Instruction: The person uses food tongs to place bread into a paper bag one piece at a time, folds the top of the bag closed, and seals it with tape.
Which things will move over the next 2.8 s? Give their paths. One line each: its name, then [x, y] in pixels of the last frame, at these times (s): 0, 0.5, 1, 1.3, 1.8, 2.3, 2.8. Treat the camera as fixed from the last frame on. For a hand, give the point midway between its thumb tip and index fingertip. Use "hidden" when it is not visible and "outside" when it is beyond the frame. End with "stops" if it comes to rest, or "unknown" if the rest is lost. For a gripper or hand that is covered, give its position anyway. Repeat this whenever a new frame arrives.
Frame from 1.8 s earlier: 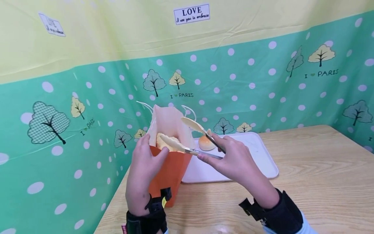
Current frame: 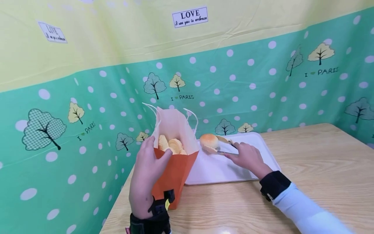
metal food tongs with cream tips: [223, 147] [231, 120] [213, 132] [205, 144] [205, 144] [202, 143] [206, 140]
round golden bread bun: [209, 142] [207, 102] [178, 113] [176, 133] [177, 133] [177, 147] [177, 147]
left hand: [158, 143] [163, 143] [163, 142] [162, 143] [166, 142] [164, 143] [154, 142]
right hand: [228, 152] [236, 130] [219, 135] [213, 146] [211, 147] [208, 147] [211, 141]

